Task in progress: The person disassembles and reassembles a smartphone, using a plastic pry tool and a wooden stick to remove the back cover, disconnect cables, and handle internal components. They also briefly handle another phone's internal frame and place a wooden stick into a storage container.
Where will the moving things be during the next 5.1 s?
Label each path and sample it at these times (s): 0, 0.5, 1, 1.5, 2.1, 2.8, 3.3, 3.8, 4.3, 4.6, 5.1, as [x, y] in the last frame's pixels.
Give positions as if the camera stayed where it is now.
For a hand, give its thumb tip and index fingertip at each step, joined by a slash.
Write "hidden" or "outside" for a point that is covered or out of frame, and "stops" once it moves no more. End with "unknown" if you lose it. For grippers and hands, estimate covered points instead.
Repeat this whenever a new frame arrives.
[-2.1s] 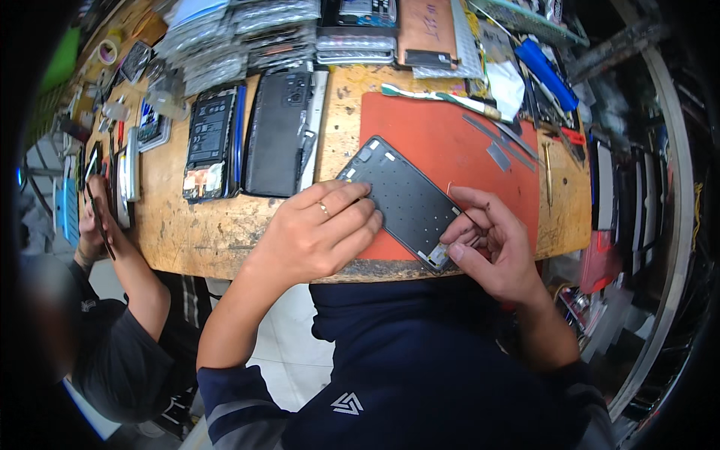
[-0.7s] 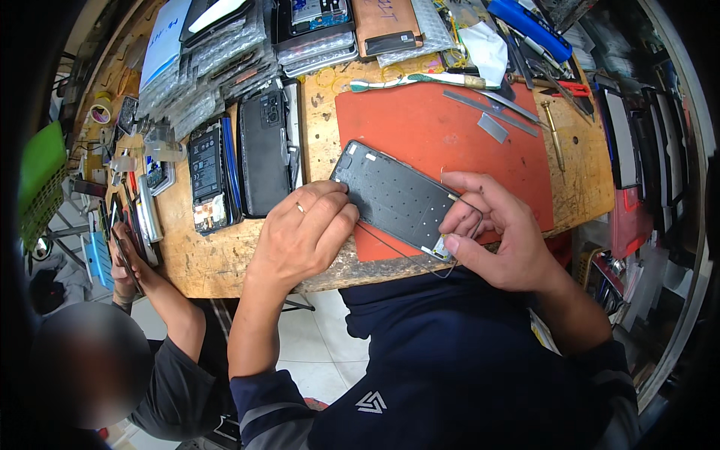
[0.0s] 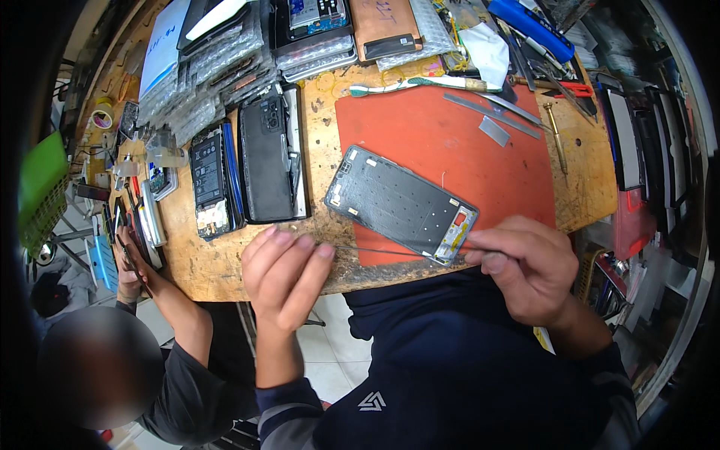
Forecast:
thin black plastic bezel: [394, 251] [482, 144] [483, 159] [485, 164] [475, 185] [487, 143] hidden hidden hidden hidden hidden
green and white toothbrush: [416, 83] [416, 83] [416, 83] [416, 83] [416, 83] [416, 83] [421, 80] [451, 80] [398, 173] stops
left hand: [325, 255]/[327, 254] [298, 273]/[291, 261] [320, 250]/[321, 240] [329, 247]/[333, 233] [397, 191]/[390, 174] [241, 230]/[276, 241] [418, 270]/[418, 242] [450, 267]/[454, 236] [446, 264]/[447, 247] stops
right hand: [479, 253]/[470, 231] [518, 238]/[530, 196] [519, 215]/[545, 133] [523, 214]/[548, 139] [522, 233]/[551, 173] [548, 138]/[533, 135] [460, 94]/[450, 77] [497, 111]/[476, 86] [434, 199]/[418, 177] [426, 201]/[416, 180] [430, 183]/[423, 172]

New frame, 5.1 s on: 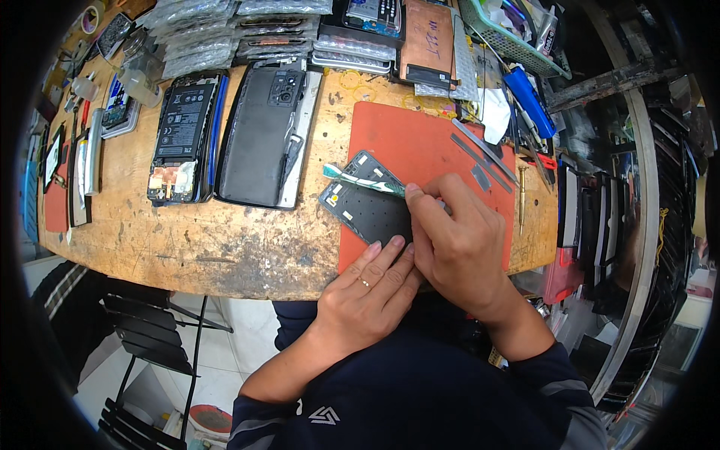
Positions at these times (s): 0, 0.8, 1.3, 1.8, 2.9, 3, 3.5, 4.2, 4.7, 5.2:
dark smartphone chassis: [380, 211] [387, 213] [385, 217] [393, 221] [387, 219] [387, 219] [407, 235] [416, 232] [411, 243] [410, 248]
green and white toothbrush: [391, 189] [447, 159] [497, 259] [477, 321] [442, 266] [492, 305] [460, 286] [492, 222] [512, 171] [512, 171]
left hand: [407, 283]/[413, 269] [405, 281]/[417, 263] [396, 283]/[410, 262] [365, 271]/[403, 240] [273, 273]/[277, 260] [304, 271]/[312, 256] [428, 271]/[424, 207] [424, 318]/[439, 304] [351, 258]/[360, 263] [378, 254]/[372, 269]
right hand: [419, 207]/[419, 195] [454, 186]/[452, 172] [514, 269]/[511, 260] [492, 304]/[492, 295] [471, 283]/[468, 273] [503, 299]/[500, 292] [481, 301]/[482, 295] [463, 274]/[449, 245] [462, 280]/[457, 243] [457, 281]/[454, 242]

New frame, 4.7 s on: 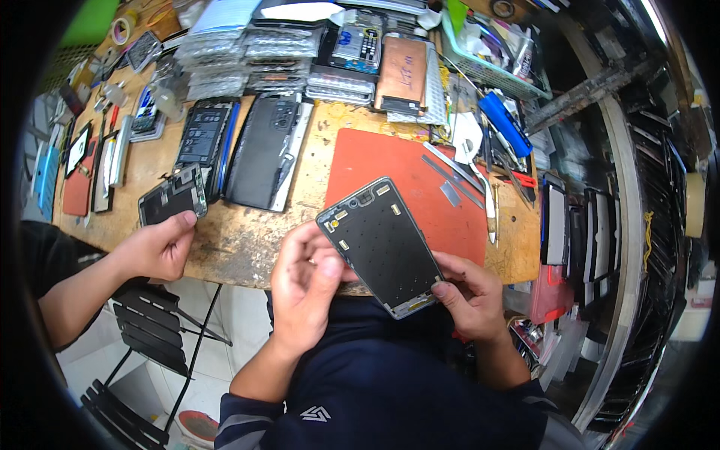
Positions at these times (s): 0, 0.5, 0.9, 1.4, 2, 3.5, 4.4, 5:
dark smartphone chassis: [380, 247] [380, 252] [381, 239] [417, 214] [410, 206] [369, 231] stops
left hand: [324, 252]/[333, 260] [347, 251]/[343, 266] [347, 259]/[351, 256] [374, 268]/[369, 246] [417, 297]/[428, 283] [323, 266]/[322, 266] [374, 307]/[383, 284] [328, 276]/[339, 249]
right hand: [432, 288]/[427, 253] [428, 289]/[425, 252] [388, 299]/[420, 229] [470, 251]/[408, 229] [451, 242]/[394, 217] [379, 280]/[393, 229] [419, 306]/[429, 278] [424, 293]/[426, 265]

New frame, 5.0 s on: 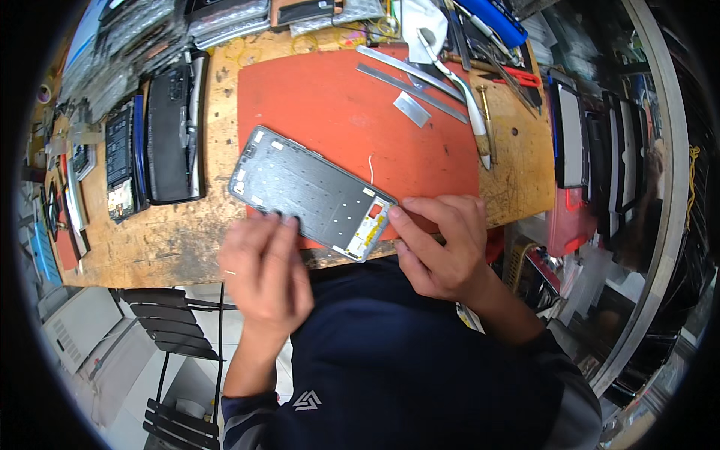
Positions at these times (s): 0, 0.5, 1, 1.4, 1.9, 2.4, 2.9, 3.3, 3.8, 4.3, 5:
blue electric rotary tool: [493, 18] [493, 18] [493, 18] [493, 18] [493, 18] [474, 3] [484, 3] outside outside stops
bunch of tools: red cutter, tweezers, brass screwdriver: [513, 78] [513, 78] [513, 78] [513, 78] [513, 78] [513, 78] [513, 78] [513, 78] [513, 80] [513, 100] [485, 32]
left hand: [283, 248]/[281, 217] [351, 278]/[363, 256] [383, 251]/[397, 190] [346, 246]/[362, 171] [353, 240]/[344, 239] [347, 241]/[345, 229] [340, 237]/[349, 226] [341, 238]/[349, 226] [350, 241]/[348, 231] [348, 236]/[346, 230] [344, 239]/[346, 235]
right hand: [406, 242]/[398, 212] [423, 242]/[417, 223] [487, 145]/[498, 125] [478, 87]/[484, 73] [427, 75]/[432, 70] [480, 25]/[490, 7] [491, 29]/[496, 5] [484, 9]/[509, 6] [511, 98]/[518, 79] [530, 120]/[536, 113] [533, 58]/[539, 56]

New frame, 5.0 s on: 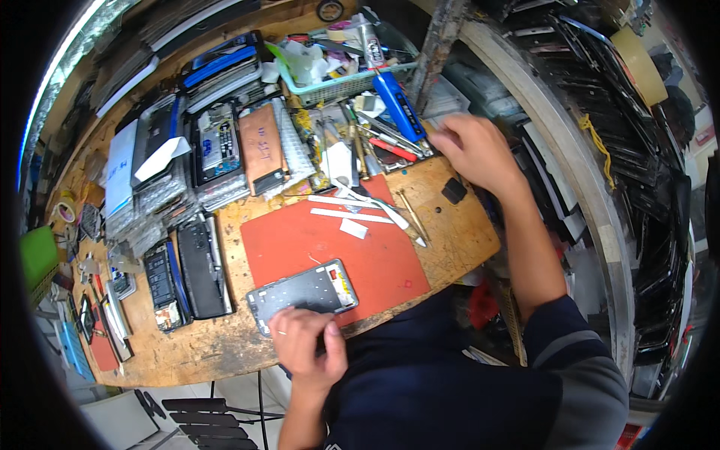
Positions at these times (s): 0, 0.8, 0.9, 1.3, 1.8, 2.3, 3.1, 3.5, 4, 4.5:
wooden-handled chisel tool: hidden hidden hidden hidden [332, 161] [394, 214] [364, 110] [375, 110] stops
white wiping cloth: [340, 164] [340, 164] [340, 164] [340, 164] [340, 164] [340, 164] [340, 164] [340, 164] [338, 163] [388, 119]
left hand: [333, 323]/[332, 319] [288, 115]/[261, 99] [287, 114]/[260, 100] [270, 91]/[260, 91] [298, 189]/[288, 177] [312, 221]/[311, 214] [238, 326]/[238, 323] [236, 327]/[237, 329] [262, 308]/[257, 305] [275, 303]/[271, 298]
right hand: [435, 143]/[442, 136] [424, 218]/[429, 206] [425, 218]/[430, 206] [423, 217]/[427, 203] [401, 207]/[390, 197] [396, 202]/[387, 208] [365, 123]/[371, 103] [394, 115]/[393, 112] [354, 176]/[353, 165] [394, 122]/[393, 110]

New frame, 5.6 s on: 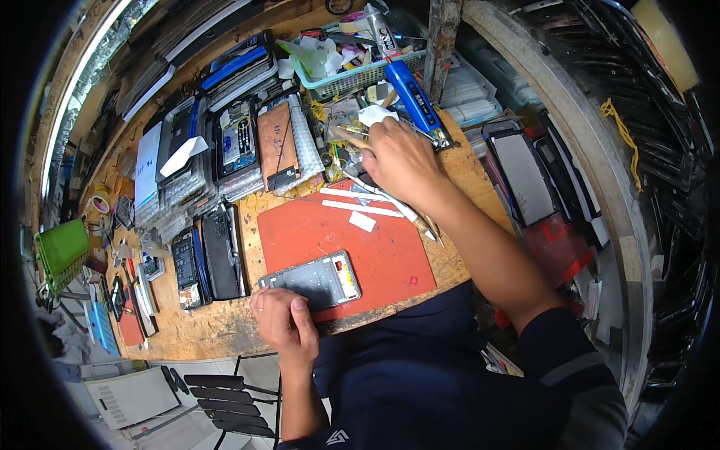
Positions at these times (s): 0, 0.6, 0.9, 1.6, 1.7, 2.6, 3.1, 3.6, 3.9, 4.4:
wooden-handled chisel tool: [354, 139] [375, 226] [375, 259] [392, 326] [385, 324] [364, 297] [365, 297] [356, 284] [349, 275] [342, 265]
left hand: [297, 297]/[300, 302] [305, 257]/[307, 245] [325, 266]/[323, 261] [340, 307]/[334, 276] [340, 305]/[334, 275] [340, 306]/[338, 283] stops
right hand: [367, 151]/[374, 139] [422, 218]/[422, 203] [414, 260]/[409, 244] [389, 320]/[380, 300] [388, 321]/[377, 303] [375, 318]/[370, 296] [376, 316]/[369, 297] [372, 304]/[362, 285] [365, 297]/[356, 277] [362, 293]/[349, 271]

